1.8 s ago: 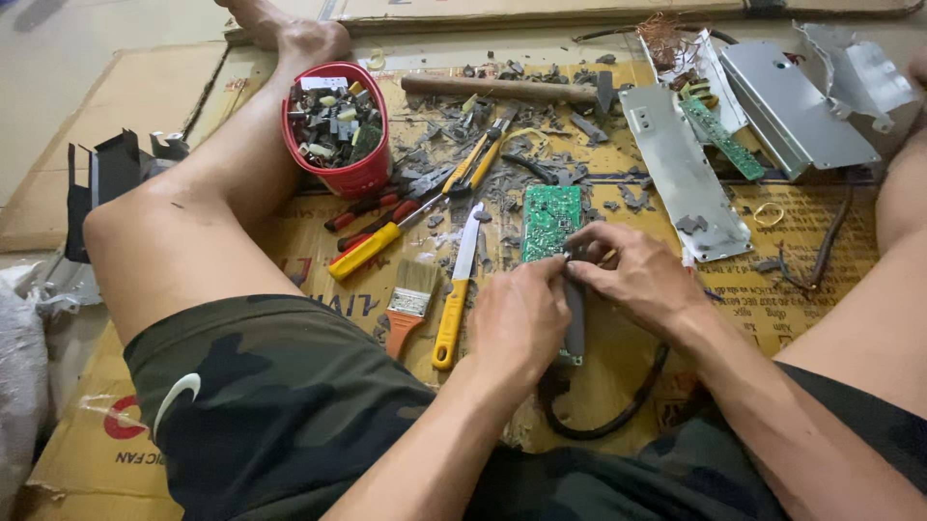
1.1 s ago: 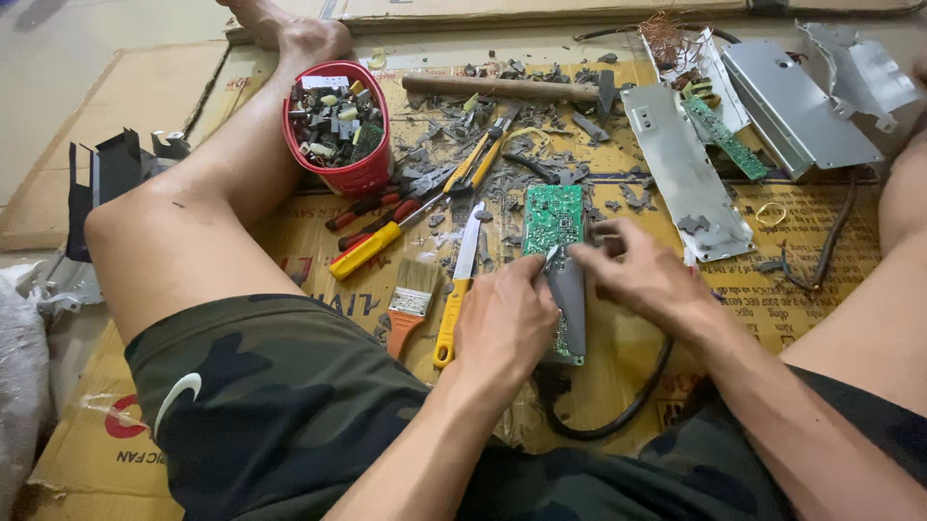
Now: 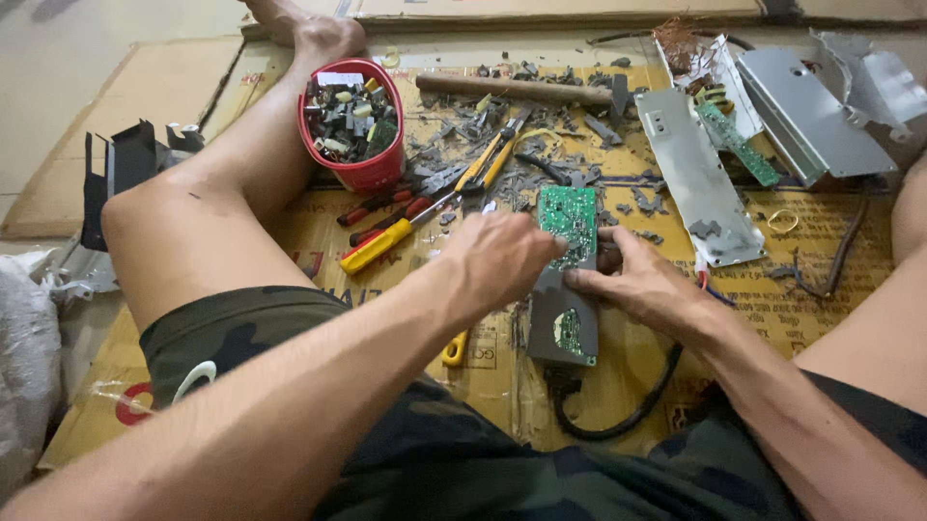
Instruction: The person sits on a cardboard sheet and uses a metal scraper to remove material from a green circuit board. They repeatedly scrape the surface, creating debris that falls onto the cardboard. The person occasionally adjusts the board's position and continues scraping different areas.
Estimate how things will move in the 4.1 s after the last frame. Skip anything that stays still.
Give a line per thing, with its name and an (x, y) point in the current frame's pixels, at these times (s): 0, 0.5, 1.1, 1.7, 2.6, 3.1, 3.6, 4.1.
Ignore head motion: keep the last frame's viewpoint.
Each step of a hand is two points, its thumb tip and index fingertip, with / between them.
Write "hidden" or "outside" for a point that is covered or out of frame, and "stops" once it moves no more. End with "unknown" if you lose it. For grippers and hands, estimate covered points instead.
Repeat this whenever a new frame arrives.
green circuit board in grey potting with black cable: (565, 274) (563, 270) (564, 269) (566, 245) (565, 265) (565, 247) (565, 262) (563, 264)
wooden-handled metal scraper: (558, 252) hidden hidden hidden (578, 269) hidden hidden hidden
left hand: (534, 255)/(536, 264) (535, 265)/(533, 279) (546, 307)/(544, 306) (574, 285)/(575, 300) (561, 302)/(580, 275) (572, 280)/(572, 303) (573, 308)/(582, 280) (570, 309)/(593, 283)
right hand: (564, 274)/(595, 232) (550, 276)/(595, 237) (588, 240)/(595, 263) (573, 262)/(583, 252) (593, 238)/(599, 266) (582, 256)/(593, 246) (580, 262)/(589, 250) (581, 244)/(602, 279)

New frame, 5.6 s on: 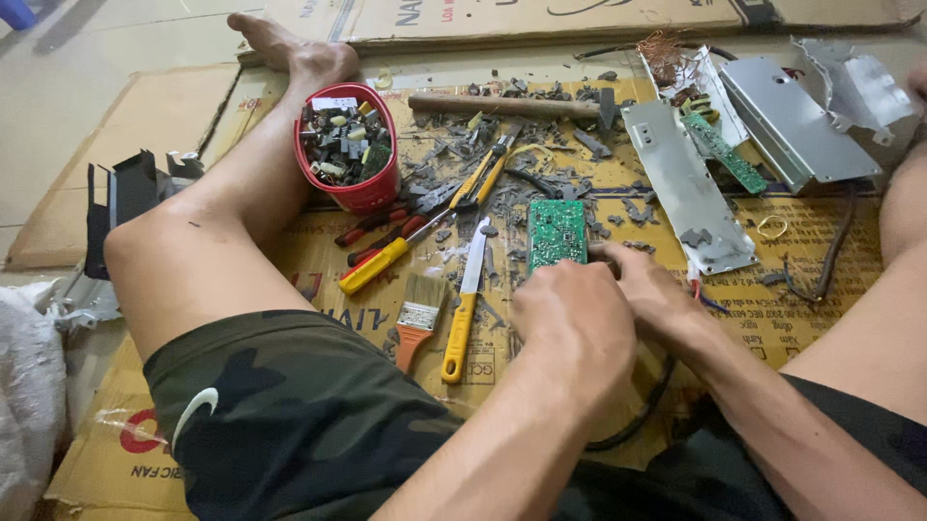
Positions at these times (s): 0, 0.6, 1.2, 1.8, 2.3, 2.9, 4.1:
green circuit board in grey potting with black cable: (558, 253) (561, 282) (558, 282) (560, 274) (560, 283) stops
left hand: (587, 293)/(588, 305) (561, 332)/(573, 298) (557, 310)/(566, 296) (550, 313)/(553, 320) (550, 316)/(567, 305) (540, 309)/(552, 282) (547, 310)/(549, 312)
right hand: (576, 280)/(579, 259) (576, 274)/(586, 258) (570, 259)/(582, 263) (577, 264)/(593, 253) (581, 261)/(593, 255) (568, 262)/(584, 259) (574, 267)/(586, 264)

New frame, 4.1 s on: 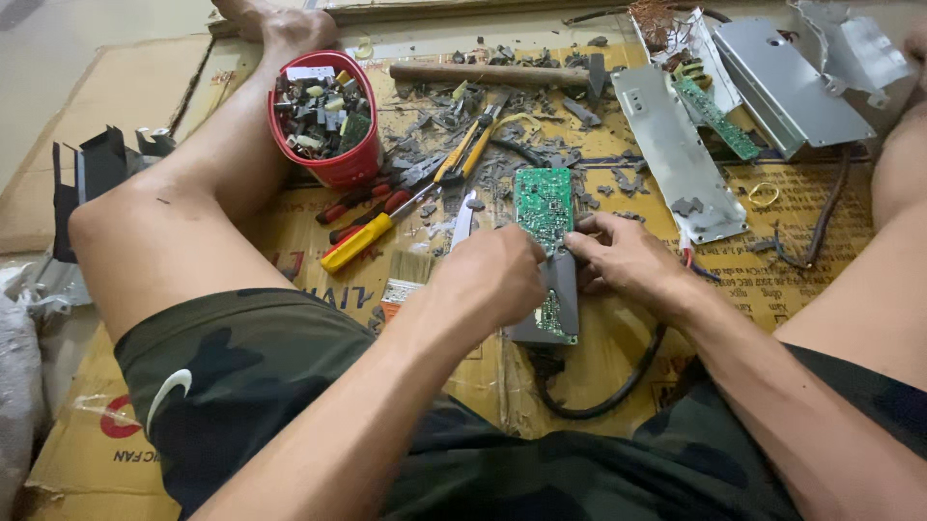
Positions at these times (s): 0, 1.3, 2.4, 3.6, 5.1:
green circuit board in grey potting with black cable: (546, 255) (547, 255) (546, 253) (588, 238) (608, 236)
yellow-handled knife: (459, 239) (459, 239) (459, 239) (437, 240) (562, 216)
wooden-handled metal scraper: (545, 260) (545, 255) (536, 237) hidden (438, 321)
left hand: (532, 280)/(535, 282) (518, 275)/(545, 271) (524, 264)/(542, 246) (446, 221)/(435, 228) (579, 224)/(562, 248)
right hand: (560, 236)/(574, 234) (564, 237)/(574, 234) (540, 242)/(574, 230) (595, 306)/(624, 205) (586, 284)/(640, 239)

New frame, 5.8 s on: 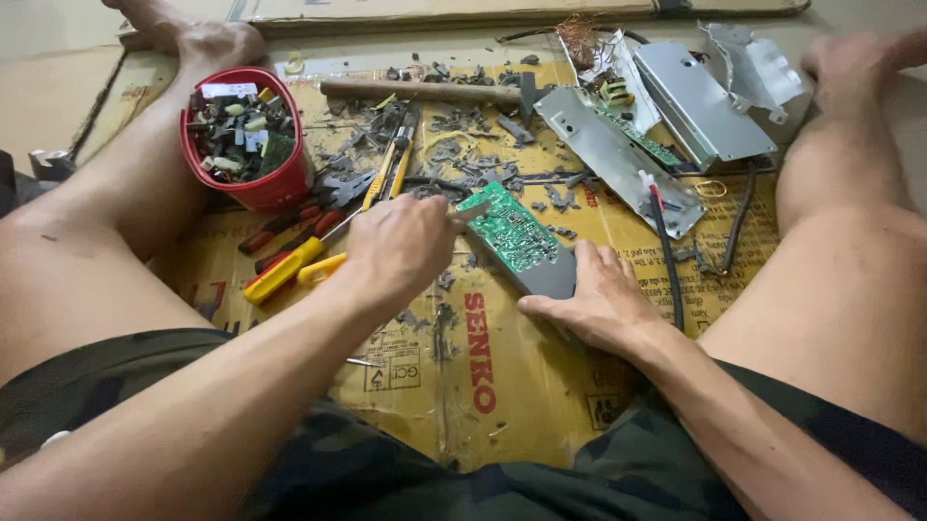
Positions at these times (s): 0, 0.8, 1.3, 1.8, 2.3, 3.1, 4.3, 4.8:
green circuit board in grey potting with black cable: (527, 253) (523, 265) (507, 270) (501, 268) (499, 270) (519, 287) (502, 275) (502, 272)
yellow-handled knife: (394, 240) (421, 217) (393, 227) (392, 228) (390, 228) (444, 282) (374, 240) (382, 221)
left hand: (452, 235)/(437, 239) (485, 192)/(461, 217) (446, 197)/(436, 221) (437, 204)/(431, 227) (436, 204)/(426, 225) (518, 253)/(493, 277) (428, 205)/(414, 221) (427, 190)/(419, 225)
right hand: (518, 303)/(572, 254) (499, 337)/(564, 256) (520, 324)/(557, 298) (510, 331)/(552, 309) (511, 328)/(552, 305) (509, 342)/(565, 301) (526, 344)/(569, 321) (527, 342)/(568, 320)

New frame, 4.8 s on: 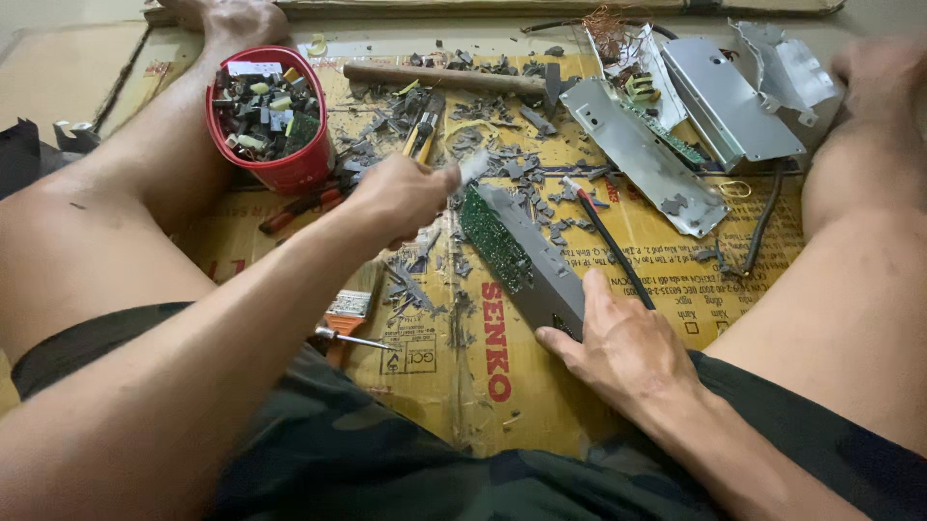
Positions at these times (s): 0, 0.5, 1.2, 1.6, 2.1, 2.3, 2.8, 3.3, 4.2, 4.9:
yellow-handled knife: (408, 203) (398, 199) (408, 217) (405, 222) (403, 223) (418, 203) (478, 283) (469, 280) (455, 275) (455, 284)
left hand: (454, 174)/(443, 210) (422, 181)/(420, 191) (457, 193)/(443, 219) (458, 204)/(448, 227) (457, 198)/(450, 233) (464, 193)/(464, 212) (520, 269)/(509, 300) (509, 265)/(506, 277) (514, 250)/(498, 281) (505, 257)/(487, 287)

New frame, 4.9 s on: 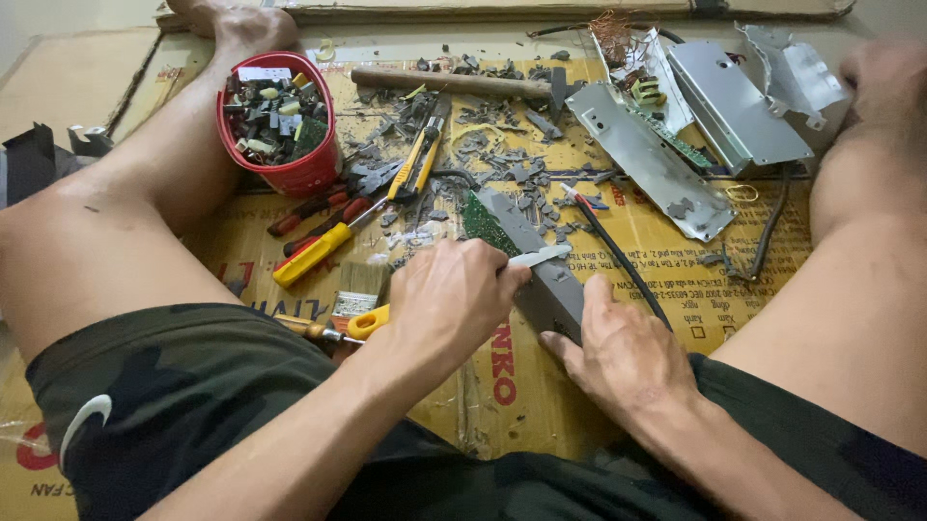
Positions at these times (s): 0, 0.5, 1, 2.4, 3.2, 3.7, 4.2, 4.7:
yellow-handled knife: (461, 287) (464, 284) (465, 272) (431, 243) (456, 271) (463, 262) (459, 250) (418, 164)
left hand: (511, 260)/(493, 290) (533, 257)/(489, 299) (518, 249)/(499, 282) (513, 239)/(513, 243) (515, 251)/(505, 221) (518, 237)/(512, 214) (508, 230)/(509, 215) (474, 148)/(466, 151)
right hand: (559, 335)/(593, 313) (543, 332)/(598, 320) (546, 332)/(592, 312) (543, 331)/(588, 308) (548, 330)/(592, 308) (541, 324)/(592, 305) stops

